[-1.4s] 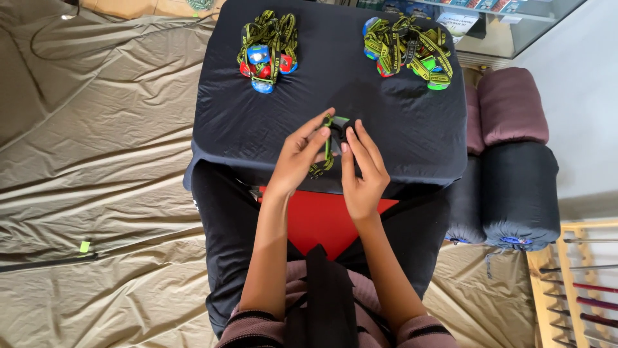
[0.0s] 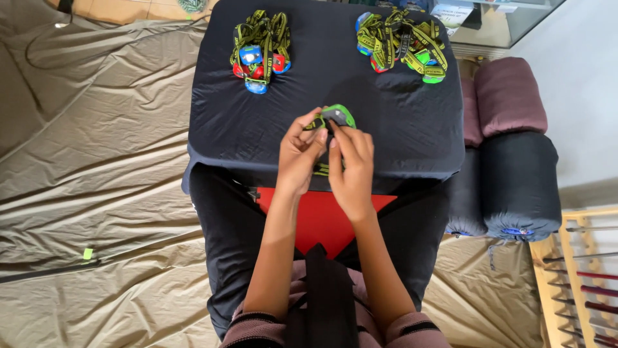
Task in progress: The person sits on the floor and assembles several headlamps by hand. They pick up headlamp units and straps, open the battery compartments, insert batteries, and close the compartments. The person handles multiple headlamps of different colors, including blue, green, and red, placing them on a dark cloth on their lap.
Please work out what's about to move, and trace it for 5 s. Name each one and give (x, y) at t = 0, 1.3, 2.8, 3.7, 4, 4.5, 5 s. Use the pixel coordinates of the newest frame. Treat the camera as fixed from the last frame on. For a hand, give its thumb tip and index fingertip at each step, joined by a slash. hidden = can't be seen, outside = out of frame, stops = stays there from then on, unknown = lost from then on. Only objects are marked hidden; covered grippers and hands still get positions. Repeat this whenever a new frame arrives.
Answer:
green headlamp with strap: (335, 121) (333, 119) (322, 130) (342, 131) (345, 130) stops
small black wiping cloth: (332, 130) (367, 130) (338, 148) (364, 155) (364, 156) (366, 147) (348, 132)
left hand: (325, 132)/(319, 111) (311, 126)/(311, 112) (308, 121)/(308, 112) (311, 126)/(318, 101) (322, 131)/(327, 104) (322, 132)/(327, 106) (328, 134)/(331, 115)
right hand: (335, 138)/(328, 122) (377, 116)/(357, 105) (321, 131)/(331, 120) (366, 121)/(355, 124) (370, 117)/(354, 129) (369, 121)/(366, 121) (346, 138)/(340, 129)

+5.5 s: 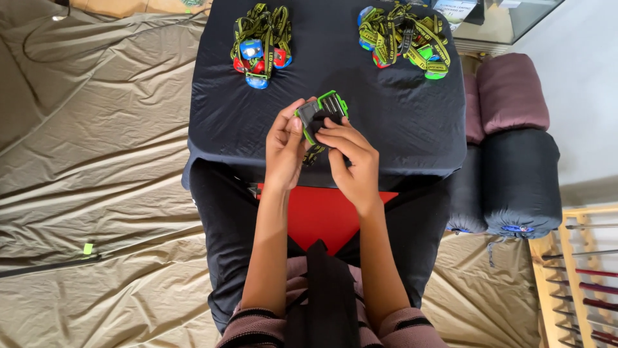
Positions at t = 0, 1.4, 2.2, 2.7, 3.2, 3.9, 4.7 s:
green headlamp with strap: (322, 114) (326, 109) (335, 110) (339, 111) (338, 121) (324, 117) (321, 114)
small black wiping cloth: (326, 126) (330, 119) (333, 112) (339, 114) (368, 138) (346, 148) (336, 130)
left hand: (298, 119)/(303, 100) (319, 122)/(315, 101) (320, 119)/(319, 98) (323, 123)/(324, 101) (329, 124)/(329, 105) (313, 120)/(311, 100) (306, 119)/(305, 101)
right hand: (334, 141)/(315, 135) (331, 134)/(326, 110) (332, 141)/(326, 115) (326, 134)/(327, 106) (370, 125)/(363, 108) (328, 140)/(323, 132) (336, 142)/(323, 130)

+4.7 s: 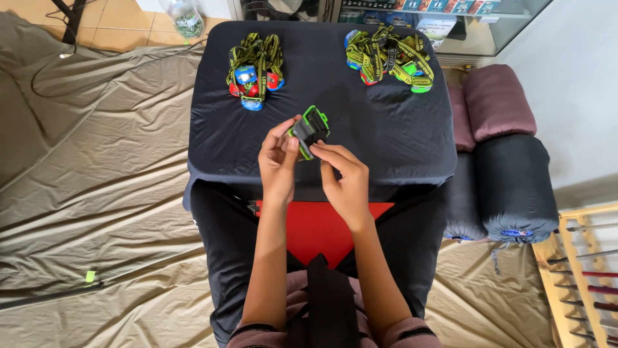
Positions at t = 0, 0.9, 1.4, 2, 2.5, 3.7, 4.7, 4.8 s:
green headlamp with strap: (309, 131) (306, 135) (325, 139) (320, 138) (325, 144) (320, 142) (309, 138) (316, 140)
small black wiping cloth: (323, 145) (377, 153) (341, 148) (342, 157) (350, 150) (346, 149) (370, 147) (359, 148)
left hand: (296, 136)/(294, 120) (278, 134)/(287, 120) (305, 140)/(313, 126) (299, 139)/(305, 126) (304, 140)/(315, 129) (298, 138)/(308, 125) (275, 134)/(290, 120) (283, 135)/(299, 121)
right hand: (324, 156)/(310, 146) (370, 146)/(361, 131) (337, 143)/(332, 130) (336, 152)/(327, 146) (343, 143)/(339, 131) (347, 147)/(338, 133) (366, 139)/(358, 127) (355, 142)/(347, 130)

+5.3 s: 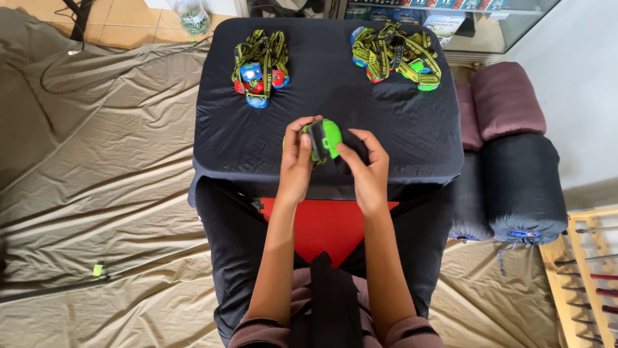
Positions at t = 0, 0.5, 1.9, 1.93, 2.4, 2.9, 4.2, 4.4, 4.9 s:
green headlamp with strap: (325, 139) (323, 141) (312, 133) (312, 134) (318, 133) (288, 140) (243, 98) (249, 89) (258, 95)
small black wiping cloth: (353, 150) (350, 154) (325, 132) (325, 132) (331, 137) (326, 160) (302, 23) outside (267, 30)
left hand: (303, 135)/(310, 121) (313, 140)/(312, 127) (303, 136)/(299, 121) (304, 136)/(299, 121) (313, 136)/(302, 122) (271, 133)/(276, 123) (240, 87)/(234, 95) (248, 79)/(237, 88) (255, 76)/(237, 79)
right hand: (340, 144)/(344, 134) (328, 151)/(336, 149) (329, 151)/(330, 126) (328, 151)/(329, 126) (331, 145)/(334, 121) (333, 139)/(314, 148) (288, 34)/(298, 24) (268, 9)/outside (258, 34)/(264, 33)

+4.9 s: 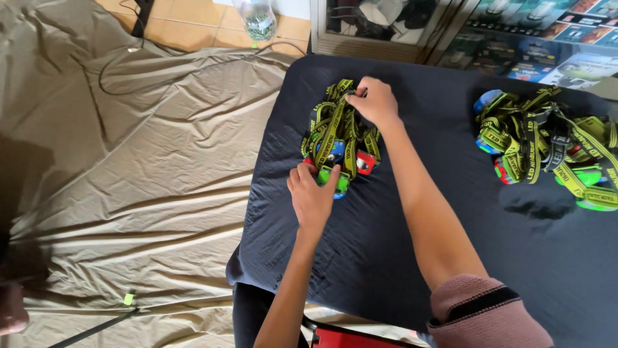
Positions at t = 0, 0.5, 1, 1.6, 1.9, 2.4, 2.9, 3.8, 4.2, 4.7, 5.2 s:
red headlamp with strap: (504, 171) (504, 171) (511, 171) (483, 244) (479, 280) (464, 333) outside outside outside outside outside
small black wiping cloth: (361, 95) (431, 152) (464, 201) (510, 271) (513, 338) outside outside outside outside outside outside
left hand: (338, 170)/(313, 173) (335, 174)/(321, 170) (410, 222)/(408, 208) (437, 269)/(439, 266) (469, 288)/(476, 287) outside/(481, 339) outside outside outside outside outside
right hand: (348, 99)/(357, 97) (419, 146)/(421, 146) (506, 184)/(535, 172) (485, 260)/(495, 251) (511, 308)/(496, 296) outside/(499, 345) outside outside outside outside outside

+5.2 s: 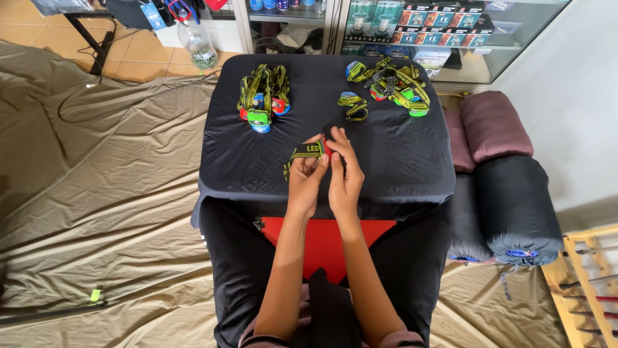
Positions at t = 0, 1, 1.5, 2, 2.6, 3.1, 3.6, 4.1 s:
red headlamp with strap: (325, 147) (336, 153) (330, 147) (314, 155) (319, 161) (316, 150) (314, 143) (309, 136)
small black wiping cloth: (332, 137) (355, 161) (343, 144) (328, 158) (328, 156) (341, 167) (337, 161) (317, 150)
left hand: (327, 155)/(318, 135) (327, 156)/(323, 137) (326, 154)/(322, 138) (305, 152)/(316, 159) (308, 152)/(315, 157) (303, 151)/(307, 147) (308, 153)/(300, 139) (300, 149)/(297, 140)
right hand: (335, 152)/(326, 142) (360, 154)/(353, 145) (340, 151)/(336, 141) (312, 169)/(317, 156) (314, 167)/(322, 141) (316, 163)/(334, 146) (330, 158)/(330, 145) (317, 164)/(308, 153)

